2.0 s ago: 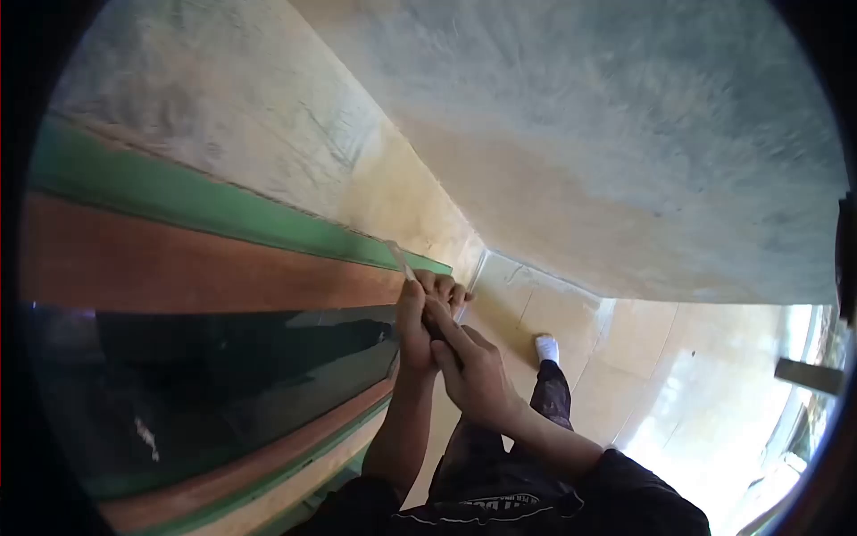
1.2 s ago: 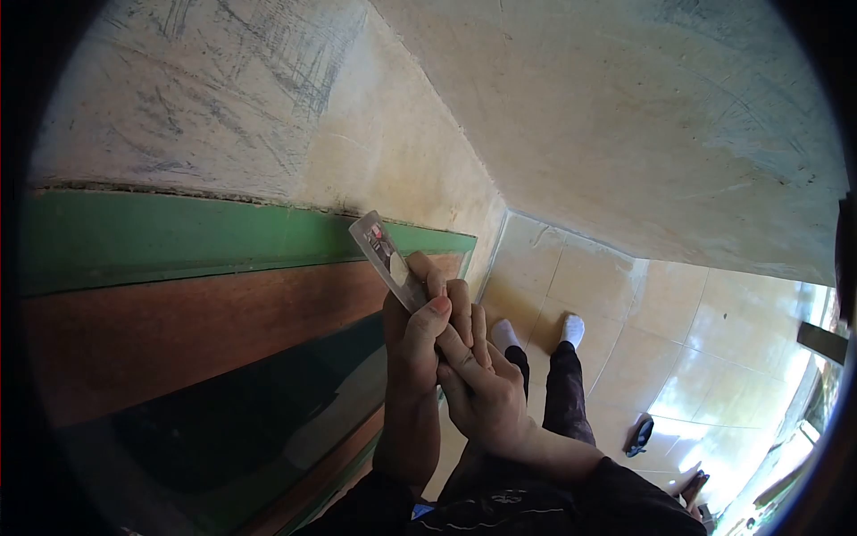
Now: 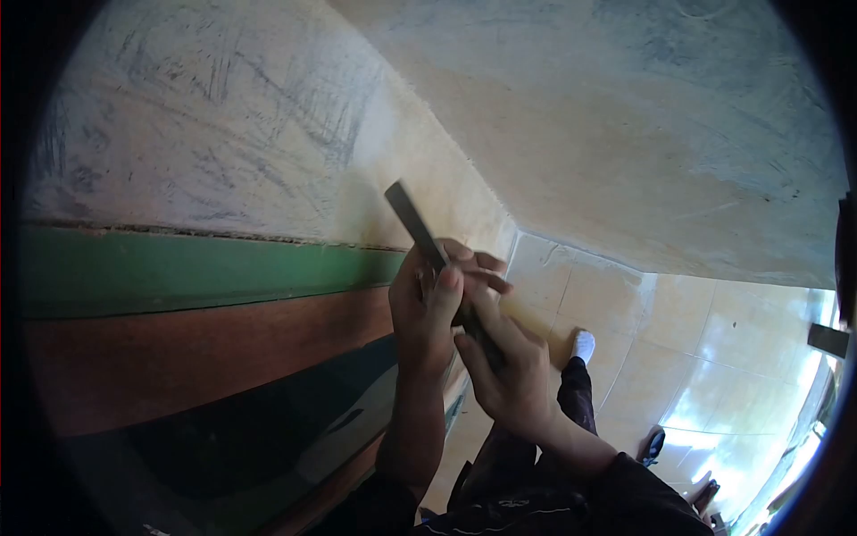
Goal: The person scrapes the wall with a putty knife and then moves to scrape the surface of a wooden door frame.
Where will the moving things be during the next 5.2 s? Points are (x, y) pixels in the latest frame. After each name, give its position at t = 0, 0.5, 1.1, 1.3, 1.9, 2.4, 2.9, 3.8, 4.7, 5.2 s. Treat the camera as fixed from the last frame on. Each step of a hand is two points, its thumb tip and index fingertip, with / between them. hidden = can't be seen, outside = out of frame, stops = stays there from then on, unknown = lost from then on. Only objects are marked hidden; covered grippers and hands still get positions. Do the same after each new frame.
putty knife with black and red handle: (442, 268) (389, 325) (393, 309) (395, 314) (400, 287) (392, 310) (399, 280) (404, 292) (419, 302) (442, 248)
left hand: (457, 266)/(471, 256) (427, 324)/(410, 323) (425, 301)/(411, 309) (426, 307)/(415, 315) (430, 285)/(425, 291) (424, 302)/(417, 310) (430, 279)/(425, 289) (433, 294)/(426, 294) (439, 287)/(450, 292) (400, 244)/(439, 225)
right hand: (462, 340)/(468, 278) (420, 393)/(412, 355) (430, 381)/(429, 369) (434, 388)/(431, 376) (441, 366)/(430, 335) (440, 379)/(432, 358) (445, 365)/(442, 353) (439, 369)/(437, 350) (468, 351)/(451, 317) (498, 282)/(475, 246)

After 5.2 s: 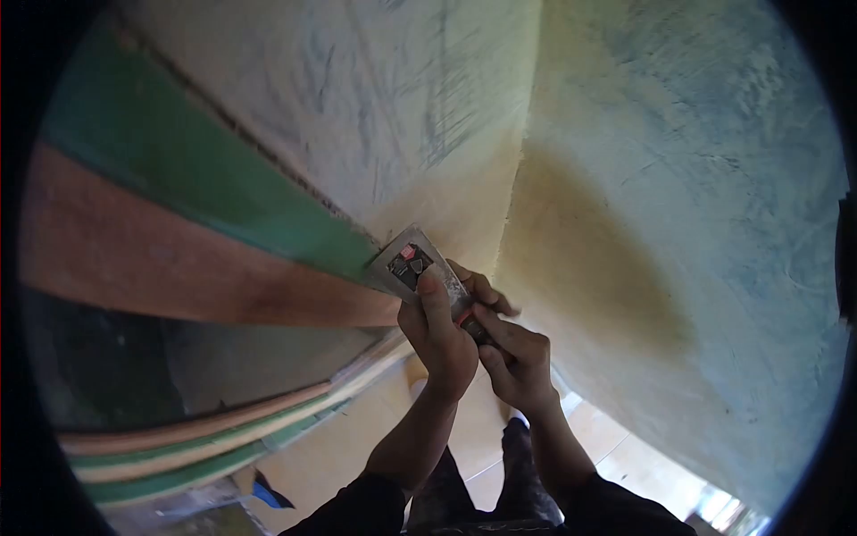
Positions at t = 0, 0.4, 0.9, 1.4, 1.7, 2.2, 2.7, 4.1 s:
putty knife with black and red handle: (447, 292) (438, 289) (440, 293) (438, 284) (443, 285) (439, 287) (498, 480) hidden
left hand: (419, 269)/(460, 271) (414, 268)/(451, 271) (413, 271)/(454, 281) (414, 262)/(459, 275) (417, 261)/(459, 275) (415, 259)/(458, 281) (494, 466)/(494, 467) unknown
right hand: (472, 348)/(475, 307) (471, 330)/(466, 295) (481, 330)/(465, 298) (474, 330)/(465, 296) (485, 331)/(470, 300) (475, 339)/(463, 299) (530, 512)/(512, 477) unknown

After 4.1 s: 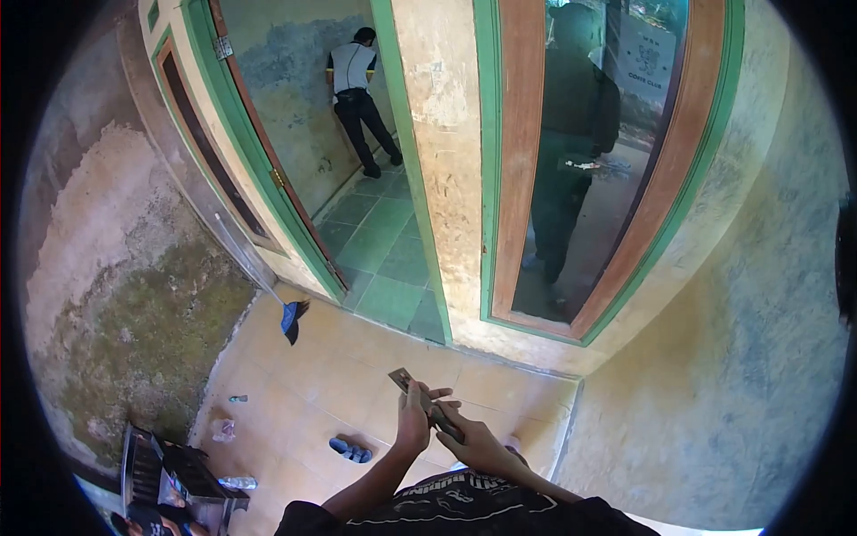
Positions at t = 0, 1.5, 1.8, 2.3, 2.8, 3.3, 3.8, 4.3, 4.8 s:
putty knife with black and red handle: (427, 403) (439, 143) (445, 127) (437, 109) (434, 107) (443, 146) (434, 145) (434, 144) (420, 149)
left hand: (414, 380)/(431, 390) (435, 120)/(448, 135) (443, 102)/(454, 116) (438, 86)/(444, 100) (438, 83)/(442, 99) (437, 116)/(451, 127) (431, 118)/(442, 128) (438, 124)/(444, 133) (420, 125)/(429, 136)
right hand: (441, 435)/(440, 403) (437, 188)/(450, 156) (440, 168)/(454, 138) (433, 147)/(441, 120) (427, 150)/(434, 123) (431, 187)/(453, 169) (428, 179)/(450, 161) (422, 177)/(440, 153) (410, 184)/(424, 157)

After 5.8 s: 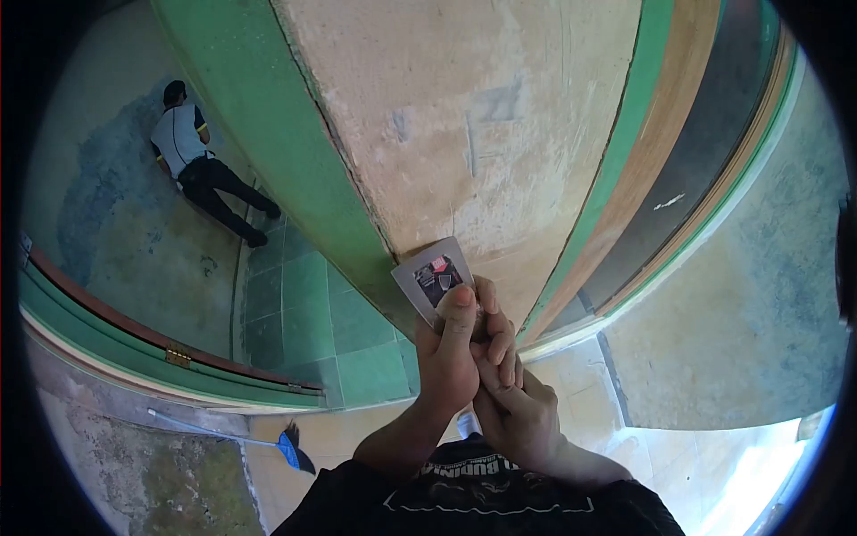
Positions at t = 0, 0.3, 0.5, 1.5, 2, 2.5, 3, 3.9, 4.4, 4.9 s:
putty knife with black and red handle: (465, 328) (460, 328) (448, 324) (452, 318) (456, 316) (455, 311) (456, 310) (451, 313) (462, 367) (484, 361)
left hand: (458, 285)/(492, 304) (453, 288)/(486, 312) (445, 282)/(477, 316) (445, 277)/(482, 307) (451, 272)/(486, 305) (448, 266)/(483, 295) (447, 268)/(483, 299) (443, 262)/(480, 291) (439, 308)/(476, 333) (464, 290)/(501, 315)
right hand: (473, 390)/(468, 349) (465, 405)/(458, 365) (465, 409)/(454, 385) (465, 426)/(460, 403) (466, 422)/(462, 400) (470, 421)/(461, 396) (471, 416)/(464, 392) (471, 416)/(462, 396) (481, 452)/(494, 389) (500, 437)/(516, 365)

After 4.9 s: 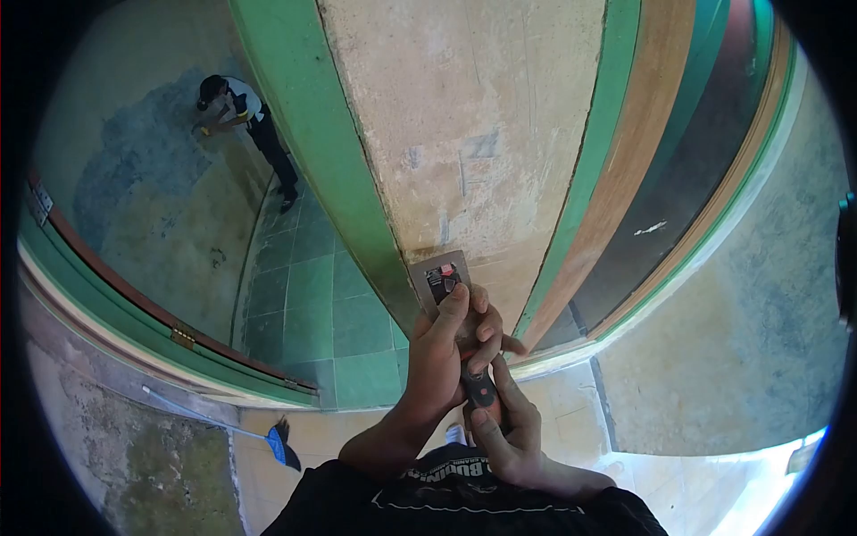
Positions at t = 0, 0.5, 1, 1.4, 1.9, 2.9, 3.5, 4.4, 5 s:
putty knife with black and red handle: (466, 342) (462, 339) (455, 319) (460, 307) (458, 324) stops
left hand: (454, 281)/(481, 303) (451, 281)/(470, 300) (449, 259)/(469, 287) (454, 248)/(474, 280) (454, 256)/(470, 285) (446, 261)/(468, 286) stops
right hand: (475, 412)/(494, 354) (478, 409)/(497, 344) (461, 407)/(471, 350) (458, 397)/(461, 348) (456, 401)/(456, 352) (470, 404)/(466, 351) (473, 401)/(468, 339) (472, 404)/(466, 347) (465, 402)/(463, 342)

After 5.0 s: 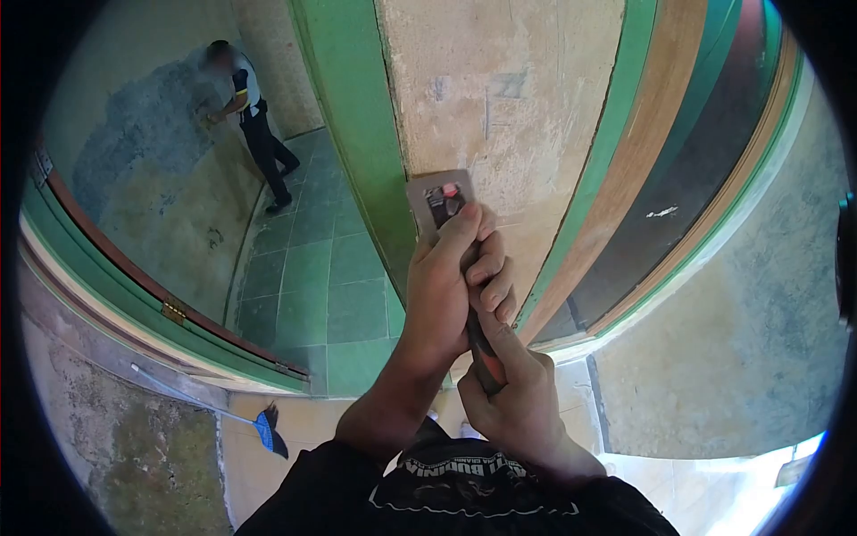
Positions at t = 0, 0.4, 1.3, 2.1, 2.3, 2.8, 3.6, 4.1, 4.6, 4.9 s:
left hand: (462, 201)/(483, 232) (467, 202)/(494, 238) (472, 222)/(491, 256) (474, 210)/(487, 249) (474, 218)/(483, 258) (473, 205)/(486, 245) (476, 212)/(496, 245) (483, 211)/(501, 248) (477, 221)/(494, 256) (484, 216)/(499, 250)
right hand: (472, 375)/(474, 305) (478, 374)/(485, 302) (478, 374)/(479, 336) (479, 371)/(481, 316) (479, 374)/(481, 328) (480, 370)/(477, 321) (480, 372)/(482, 308) (470, 375)/(477, 313) (475, 374)/(475, 317) (479, 369)/(481, 310)

